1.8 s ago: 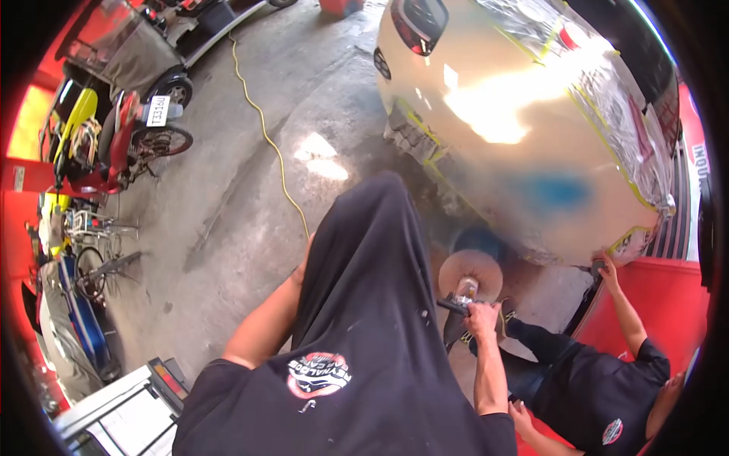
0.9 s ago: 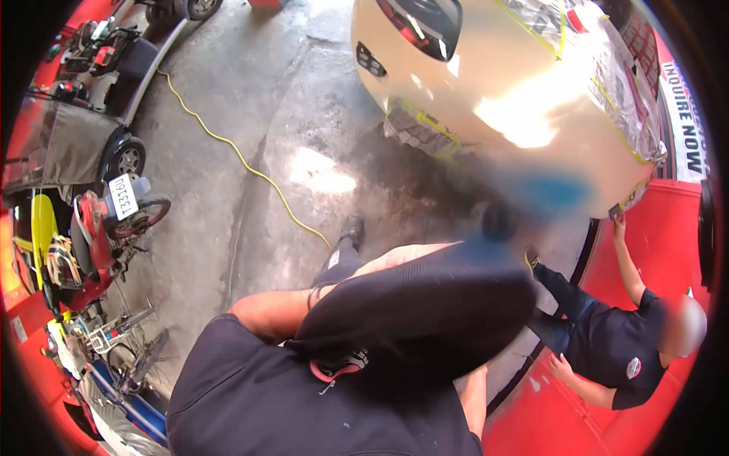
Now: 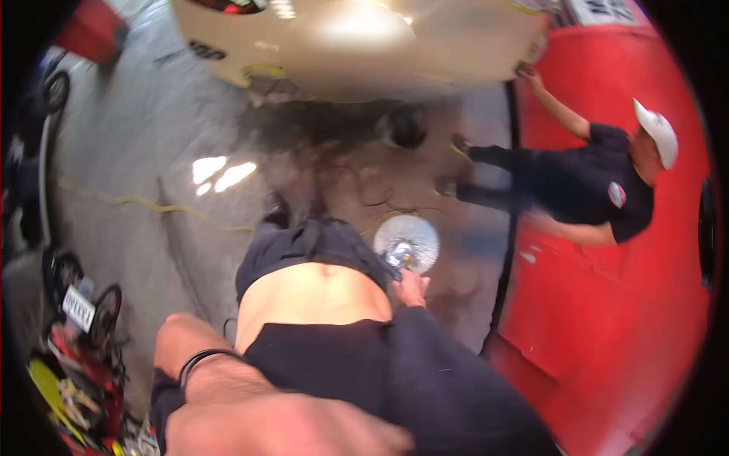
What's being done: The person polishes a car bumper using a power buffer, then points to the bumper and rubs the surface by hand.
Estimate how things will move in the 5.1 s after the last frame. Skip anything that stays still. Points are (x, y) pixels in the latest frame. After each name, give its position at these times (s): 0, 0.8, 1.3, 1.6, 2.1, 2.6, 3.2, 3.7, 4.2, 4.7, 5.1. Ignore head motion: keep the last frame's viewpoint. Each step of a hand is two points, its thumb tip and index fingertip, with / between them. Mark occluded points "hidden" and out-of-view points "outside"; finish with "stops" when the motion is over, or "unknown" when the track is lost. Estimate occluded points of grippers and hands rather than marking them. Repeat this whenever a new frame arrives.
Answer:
power buffer with white wool pad: (401, 255) (401, 253) (396, 248) (393, 227) (373, 188) (263, 176) (157, 192) (146, 235) (145, 233) (166, 217) (175, 203)
left hand: outside outside outside outside (255, 245)/(254, 237) (287, 215)/(280, 199) (173, 203)/(171, 200) (150, 225)/(149, 237) (165, 224)/(164, 231) (187, 216)/(180, 221) (194, 202)/(190, 214)
right hand: (396, 283)/(402, 273) (394, 280)/(396, 271) (391, 275)/(396, 263) (394, 258)/(397, 247) (384, 211)/(384, 203) (293, 201)/(290, 197) (180, 183)/(168, 157) (284, 227)/(295, 212) (297, 264)/(309, 254) (323, 219)/(332, 207) (297, 159)/(304, 142)

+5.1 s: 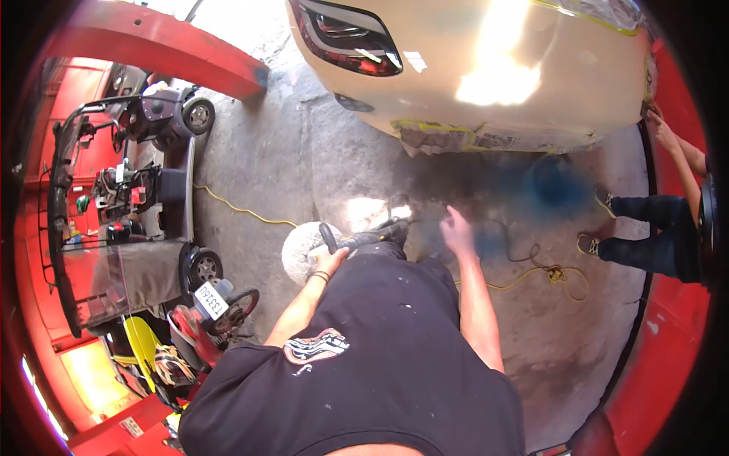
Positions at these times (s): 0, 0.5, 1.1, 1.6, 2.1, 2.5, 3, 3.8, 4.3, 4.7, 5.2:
power buffer with white wool pad: (328, 246) (320, 202) (321, 208) (320, 201) (317, 195) (320, 195) (329, 191) (429, 209) (435, 225) (451, 234) (478, 227)
left hand: (346, 248)/(341, 257) (337, 208)/(330, 218) (338, 207)/(332, 220) (337, 201)/(332, 214) (333, 197)/(328, 208) (337, 196)/(329, 207) (344, 193)/(338, 200) (451, 207)/(431, 218) (460, 223)/(432, 232) (477, 231)/(455, 240) (498, 228)/(483, 240)
right hand: (443, 223)/(450, 207) (400, 127)/(423, 109) (398, 74)/(421, 53) (396, 63)/(418, 40) (395, 64)/(421, 43) (405, 79)/(433, 60) (454, 115)/(490, 103) (619, 162)/(627, 161) (653, 128)/(653, 124) (640, 129)/(642, 125) (641, 95)/(646, 90)

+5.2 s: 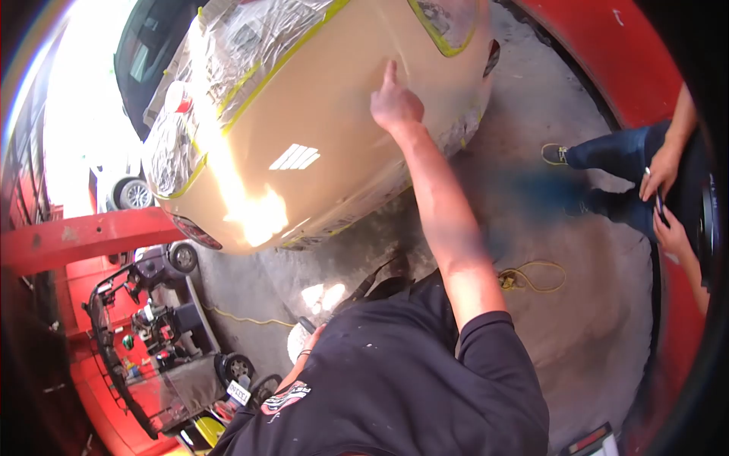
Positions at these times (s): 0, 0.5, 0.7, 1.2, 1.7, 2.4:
power buffer with white wool pad: (308, 331) (325, 340) (329, 338) (344, 346) (351, 353) (321, 334)
left hand: (324, 325)/(326, 332) (341, 333)/(343, 344) (344, 331)/(346, 343) (359, 340)/(360, 348) (361, 345)/(367, 353) (322, 319)/(325, 324)
right hand: (378, 95)/(398, 64) (409, 86)/(426, 55) (427, 104)/(448, 77) (420, 115)/(439, 82) (385, 160)/(391, 163) (166, 117)/(158, 107)

